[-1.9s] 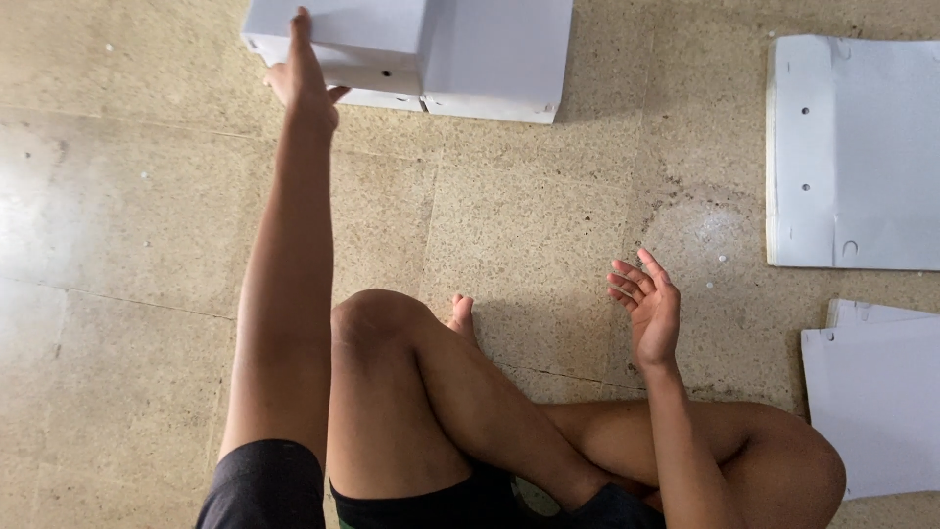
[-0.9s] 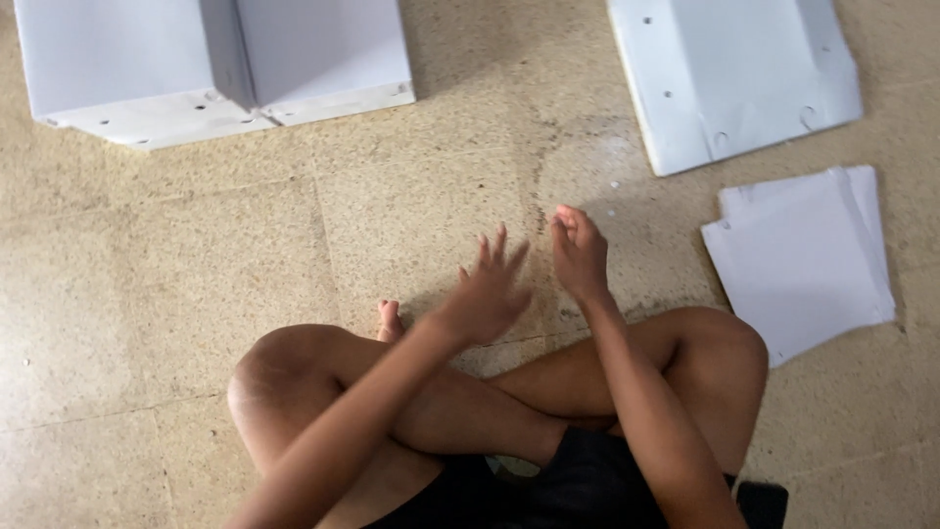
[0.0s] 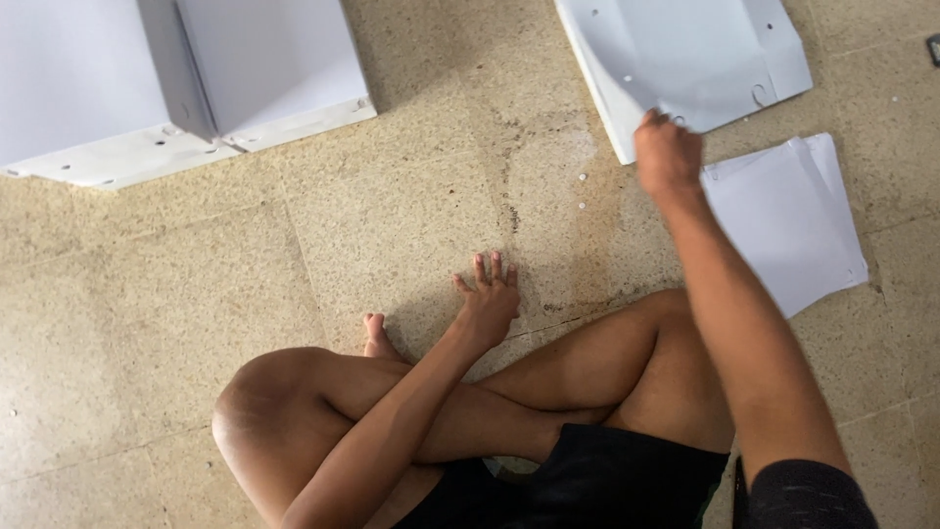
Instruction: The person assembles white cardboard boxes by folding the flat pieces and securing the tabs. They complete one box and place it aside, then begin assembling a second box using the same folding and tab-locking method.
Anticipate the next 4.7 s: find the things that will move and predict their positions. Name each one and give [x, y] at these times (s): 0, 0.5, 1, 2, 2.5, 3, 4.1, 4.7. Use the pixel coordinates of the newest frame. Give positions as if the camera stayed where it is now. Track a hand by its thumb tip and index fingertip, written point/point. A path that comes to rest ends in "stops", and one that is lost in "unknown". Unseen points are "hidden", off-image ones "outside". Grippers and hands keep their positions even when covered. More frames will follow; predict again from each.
foldable white cardboard box blank: [690, 53] [686, 45] [710, 84] [492, 223] [501, 213] [504, 204] [503, 225] [521, 213]
left hand: [514, 316]/[510, 268] [516, 312]/[511, 264] [465, 204]/[471, 218] [414, 277]/[376, 222] [411, 312]/[432, 284] [424, 288]/[463, 279] [465, 325]/[486, 317] [454, 321]/[486, 311]
right hand: [648, 137]/[659, 124] outside [895, 190]/[899, 193] [599, 240]/[597, 241] [611, 241]/[608, 239] [605, 241]/[604, 223] [587, 253]/[603, 230] [600, 244]/[622, 224]

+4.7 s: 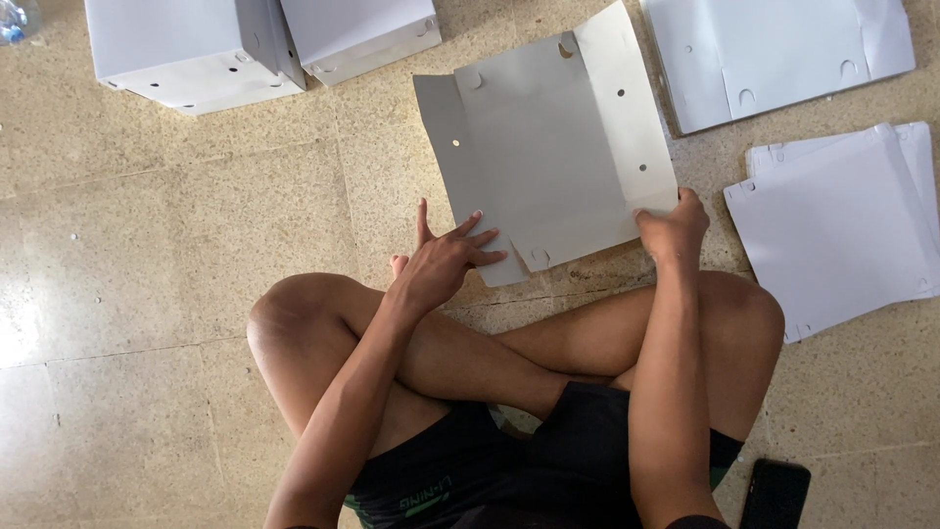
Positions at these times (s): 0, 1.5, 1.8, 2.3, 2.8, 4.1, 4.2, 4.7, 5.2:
foldable white cardboard box blank: [546, 153] [474, 182] [484, 190] [482, 204] [467, 204] [467, 185] [469, 189] [463, 171] [452, 170]
left hand: [474, 266]/[507, 260] [557, 266]/[546, 224] [551, 275]/[558, 244] [549, 276]/[556, 251] [562, 286]/[549, 251] [511, 302]/[529, 271] [522, 292]/[531, 267] [527, 254]/[532, 225] [517, 225]/[520, 217]
right hand: [637, 214]/[665, 197] [543, 194]/[568, 167] [579, 160]/[617, 130] [584, 171]/[598, 128] [569, 185]/[567, 170] [584, 187]/[578, 175] [580, 183]/[575, 168] [543, 185]/[564, 178] [530, 230]/[528, 218]

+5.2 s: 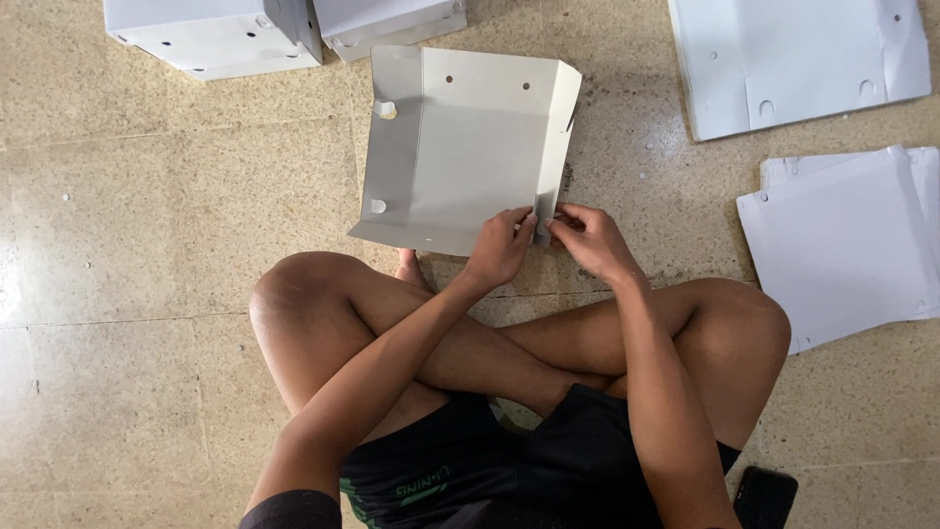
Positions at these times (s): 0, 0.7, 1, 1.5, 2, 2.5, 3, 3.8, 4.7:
foldable white cardboard box blank: [470, 154] [474, 154] [470, 151] [462, 153] [484, 157] [481, 169] [473, 177] [477, 182] [492, 169]
left hand: [531, 216]/[533, 208] [533, 211]/[540, 214] [526, 219]/[535, 214] [531, 218]/[532, 208] [547, 250]/[541, 248] [595, 109]/[587, 125] [563, 173]/[568, 159] [572, 173]/[573, 163] [591, 220]/[602, 203]
right hand: [546, 222]/[544, 210] [541, 220]/[545, 205] [538, 219]/[546, 202] [544, 223]/[540, 204] [554, 182]/[574, 170] [583, 180]/[588, 175] [587, 170]/[584, 173] [578, 178]/[577, 181] [603, 203]/[607, 180]

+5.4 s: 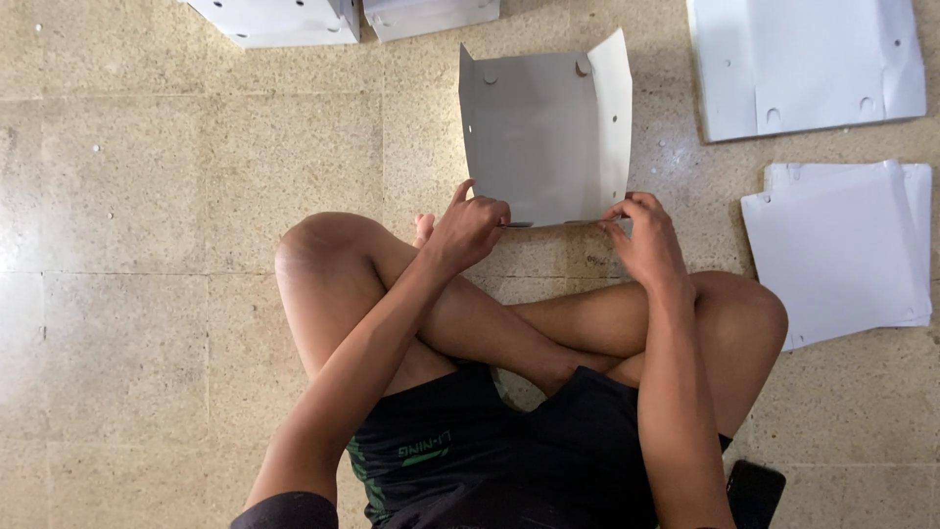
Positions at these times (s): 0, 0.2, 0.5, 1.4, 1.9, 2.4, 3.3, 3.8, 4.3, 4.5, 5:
foldable white cardboard box blank: [543, 141] [545, 136] [549, 132] [554, 125] [559, 166] [547, 194] [541, 189] [548, 184] [563, 171] [561, 180] [550, 182]
left hand: [497, 229]/[502, 219] [492, 223]/[497, 220] [494, 212]/[495, 198] [492, 195]/[491, 169] [474, 198]/[474, 180] [490, 129]/[502, 87] [485, 127]/[497, 91] [494, 118]/[507, 89] [530, 108]/[557, 82] [534, 114]/[565, 93] [504, 115]/[526, 74]
right hand: [605, 223]/[606, 219] [601, 222]/[601, 218] [597, 221]/[600, 219] [563, 210]/[597, 188] [616, 167]/[660, 154] [633, 156]/[640, 144] [609, 163]/[603, 156] [617, 157]/[614, 151] [627, 125]/[654, 103] [610, 137]/[616, 134] [576, 115]/[597, 115]

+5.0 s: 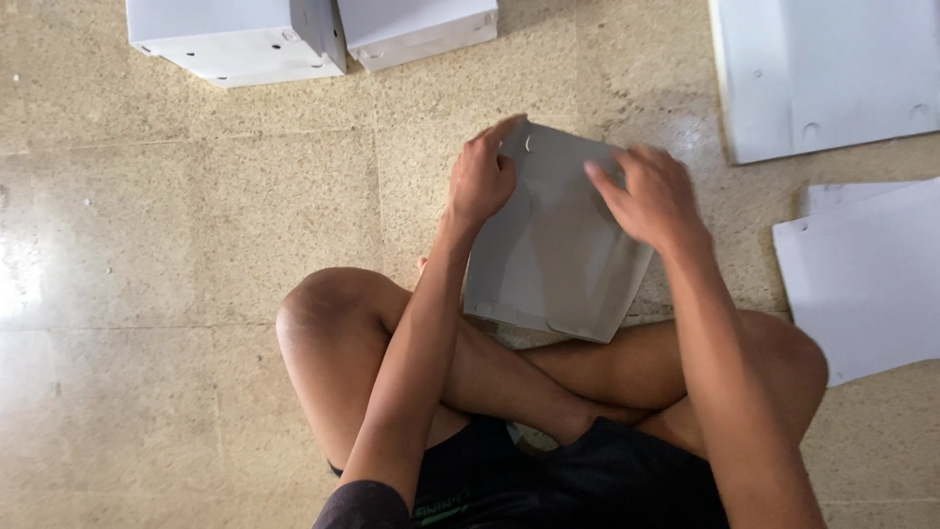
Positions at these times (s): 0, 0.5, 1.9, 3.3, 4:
foldable white cardboard box blank: [558, 235] [550, 233] [545, 262] [519, 199] [509, 190]
left hand: [504, 164]/[527, 118] [493, 151]/[504, 136] [519, 145]/[521, 162] [562, 280]/[571, 243] [565, 276]/[561, 251]
right hand: [584, 165]/[609, 158] [540, 141]/[553, 127] [632, 183]/[608, 191] [572, 258]/[576, 247] [575, 260]/[576, 243]

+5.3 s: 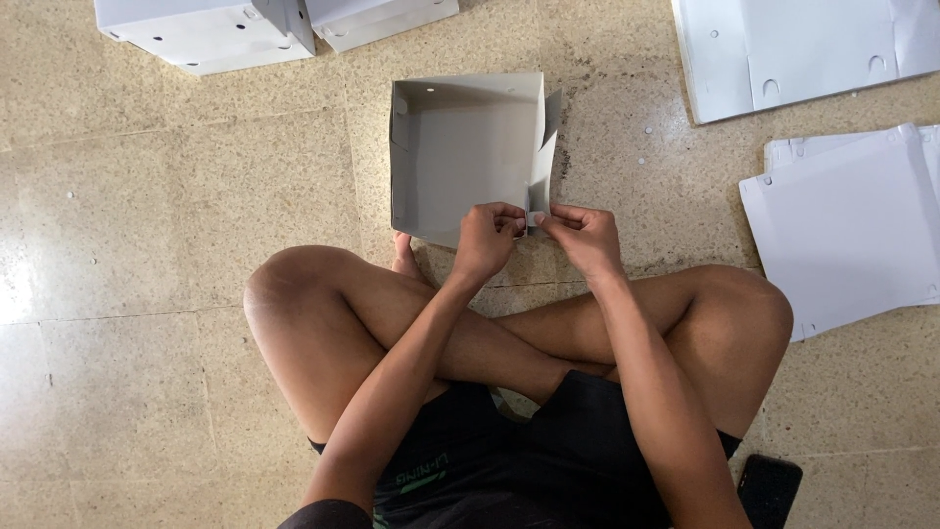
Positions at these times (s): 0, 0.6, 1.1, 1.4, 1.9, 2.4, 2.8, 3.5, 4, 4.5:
foldable white cardboard box blank: [470, 159] [466, 158] [491, 179] [487, 185] [494, 187] [497, 188] [497, 188] [498, 187] [499, 188] [494, 169]
left hand: [520, 221]/[525, 216] [525, 221]/[523, 211] [537, 260]/[539, 264] [568, 134]/[559, 131] [569, 163]/[570, 153] [571, 161]/[576, 152] [577, 164]/[579, 158] [577, 164]/[580, 154] [581, 170]/[580, 162] [564, 155]/[577, 146]
right hand: [538, 215]/[546, 204] [528, 219]/[529, 212] [555, 183]/[569, 171] [556, 187]/[570, 165] [585, 166]/[585, 160] [595, 165]/[589, 167] [586, 169]/[586, 172] [582, 165]/[580, 171] [583, 167]/[583, 173] [578, 161]/[581, 158]

